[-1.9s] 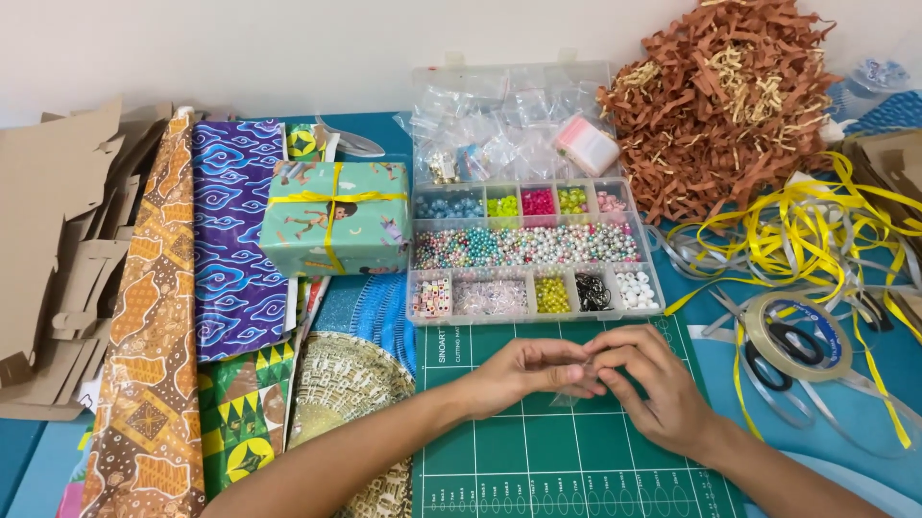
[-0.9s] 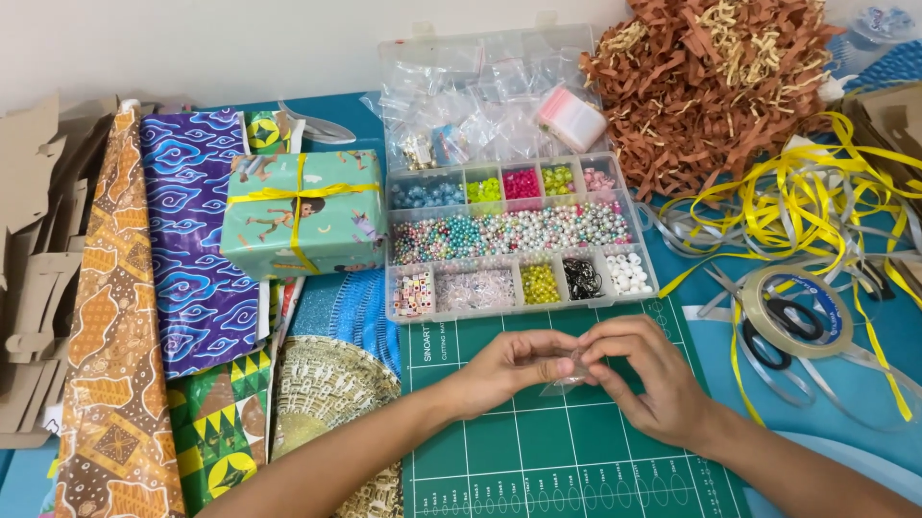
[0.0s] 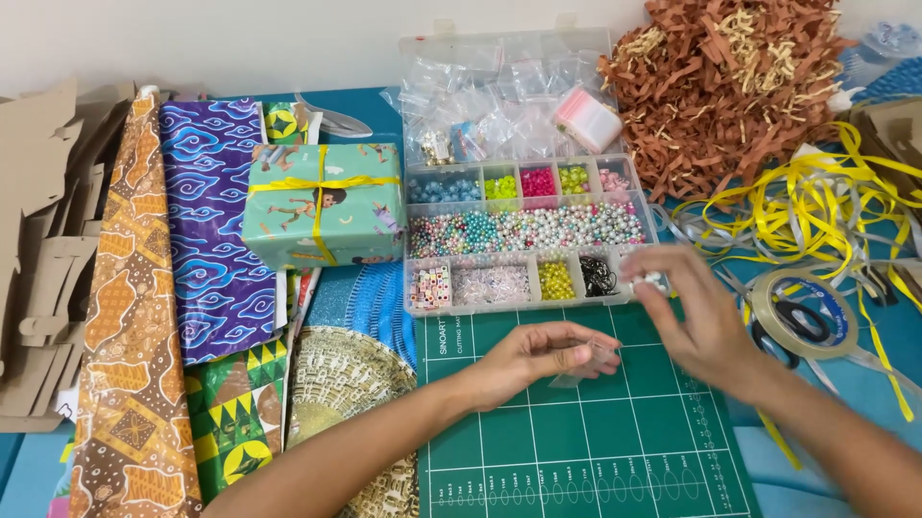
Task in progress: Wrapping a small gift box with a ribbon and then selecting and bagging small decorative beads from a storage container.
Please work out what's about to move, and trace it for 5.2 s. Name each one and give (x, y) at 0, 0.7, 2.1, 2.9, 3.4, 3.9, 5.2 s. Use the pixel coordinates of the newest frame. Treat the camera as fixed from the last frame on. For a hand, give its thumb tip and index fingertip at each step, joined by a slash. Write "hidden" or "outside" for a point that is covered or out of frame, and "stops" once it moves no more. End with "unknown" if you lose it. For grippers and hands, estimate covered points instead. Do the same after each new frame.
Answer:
small clear plastic zip bag: (585, 366) (578, 357) (577, 356) (575, 354) stops
left hand: (588, 354)/(617, 343) (576, 332)/(612, 335) (577, 342)/(613, 334) (577, 343)/(613, 334) (579, 345)/(612, 335) (576, 343)/(612, 334) (576, 330)/(606, 338)
right hand: (640, 285)/(628, 275) (554, 175)/(539, 175) (523, 193)/(524, 196) (474, 243)/(460, 218) (483, 245)/(456, 223) (473, 233)/(465, 227) (614, 322)/(597, 316)

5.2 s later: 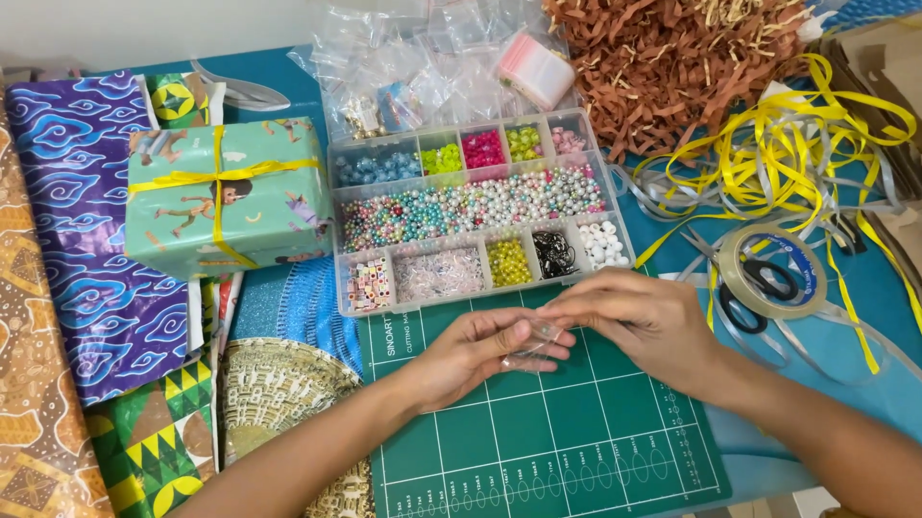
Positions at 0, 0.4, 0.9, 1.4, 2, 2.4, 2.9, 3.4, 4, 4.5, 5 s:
right hand: (568, 313)/(549, 308) (566, 311)/(549, 306) (570, 315)/(551, 308) (566, 317)/(547, 306) (561, 314)/(541, 291) (560, 315)/(542, 295) (561, 312)/(544, 301) (470, 231)/(434, 223) (423, 227)/(400, 212) (422, 219)/(409, 213) (419, 213)/(410, 201)

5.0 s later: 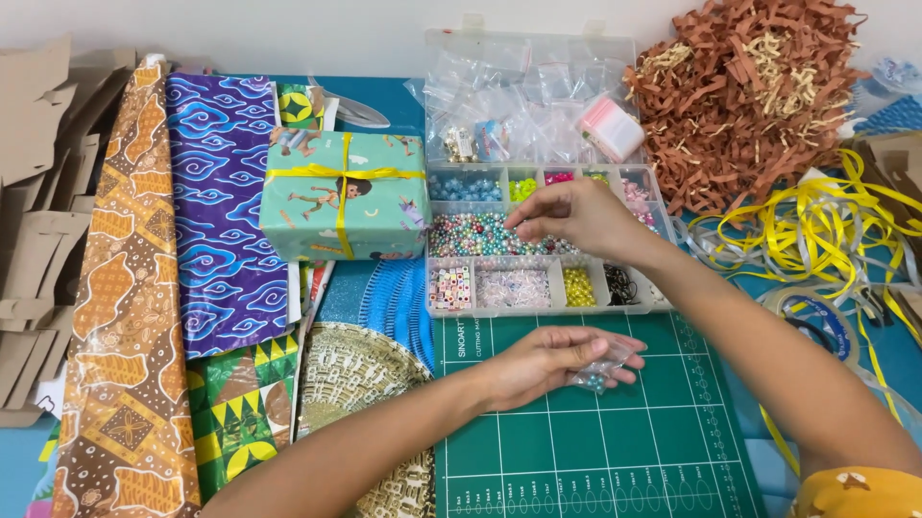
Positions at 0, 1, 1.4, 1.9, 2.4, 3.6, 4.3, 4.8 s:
right hand: (513, 234)/(506, 223) (648, 341)/(635, 336) (652, 343)/(633, 340) (642, 338)/(627, 335) (637, 257)/(624, 250) (640, 347)/(627, 337) stops

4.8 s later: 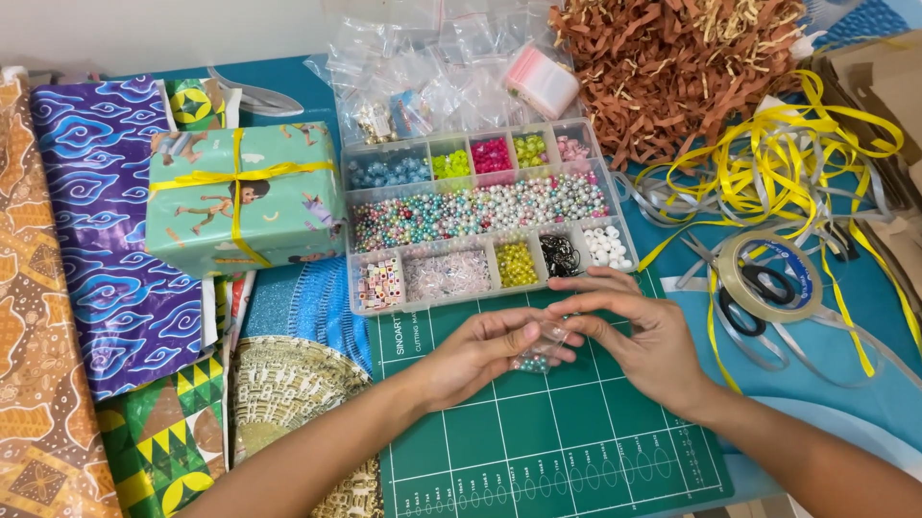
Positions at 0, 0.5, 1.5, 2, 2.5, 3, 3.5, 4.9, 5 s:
right hand: (567, 321)/(555, 310) (567, 318)/(552, 300) (564, 315)/(540, 297) (572, 312)/(536, 291) (573, 311)/(539, 279) (574, 313)/(539, 281) (574, 306)/(544, 311) (404, 232)/(407, 235) (407, 236)/(408, 237)

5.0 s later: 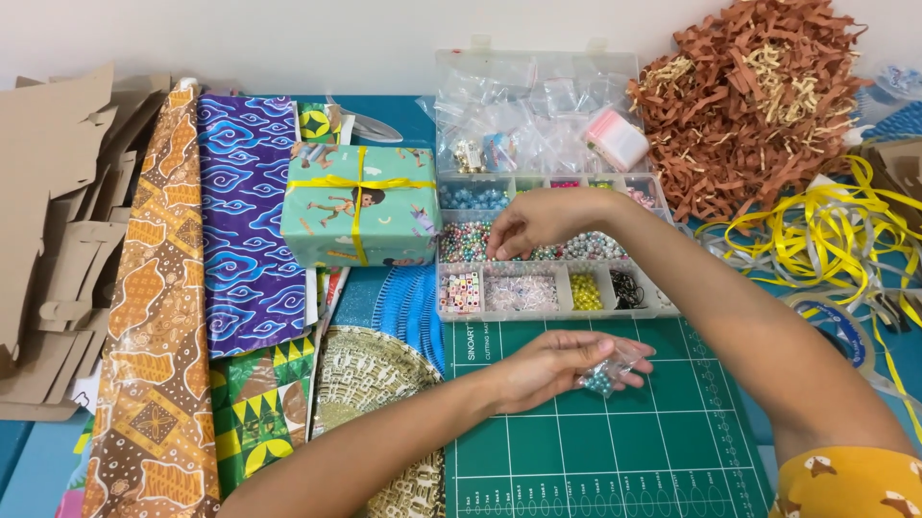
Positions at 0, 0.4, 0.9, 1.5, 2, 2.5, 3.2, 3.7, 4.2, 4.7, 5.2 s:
right hand: (497, 257)/(493, 260) (497, 260)/(492, 260) (492, 226)/(477, 223) (521, 230)/(496, 231) (512, 254)/(495, 241) (504, 244)/(505, 244) (642, 330)/(637, 315) (661, 348)/(649, 350) (659, 357)/(648, 336) stops

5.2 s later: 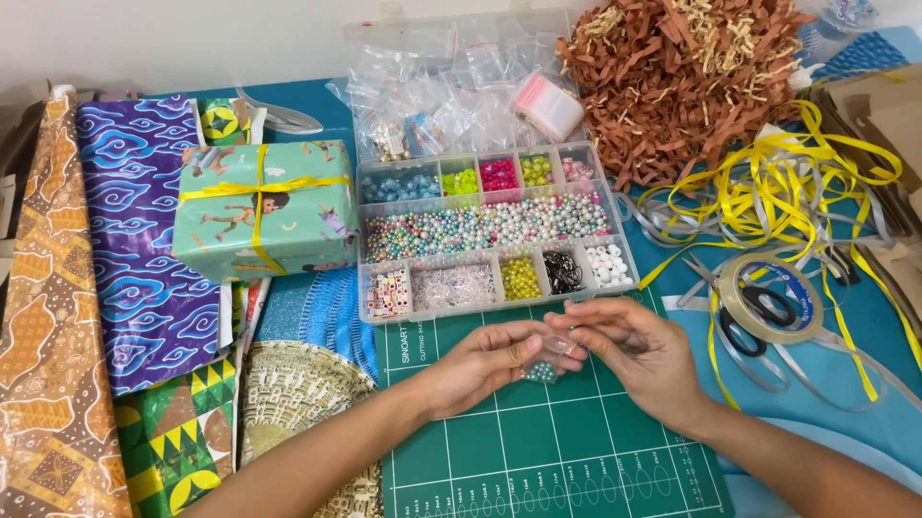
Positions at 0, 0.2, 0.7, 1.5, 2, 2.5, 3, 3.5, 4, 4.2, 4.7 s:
right hand: (579, 341)/(571, 313) (577, 346)/(575, 320) (574, 342)/(572, 325) (566, 309)/(547, 308) (447, 213)/(439, 223) (444, 219)/(432, 237) (430, 221)/(417, 235) (437, 236)/(428, 249) (440, 248)/(427, 252) (443, 250)/(433, 252) (445, 247)/(439, 251)

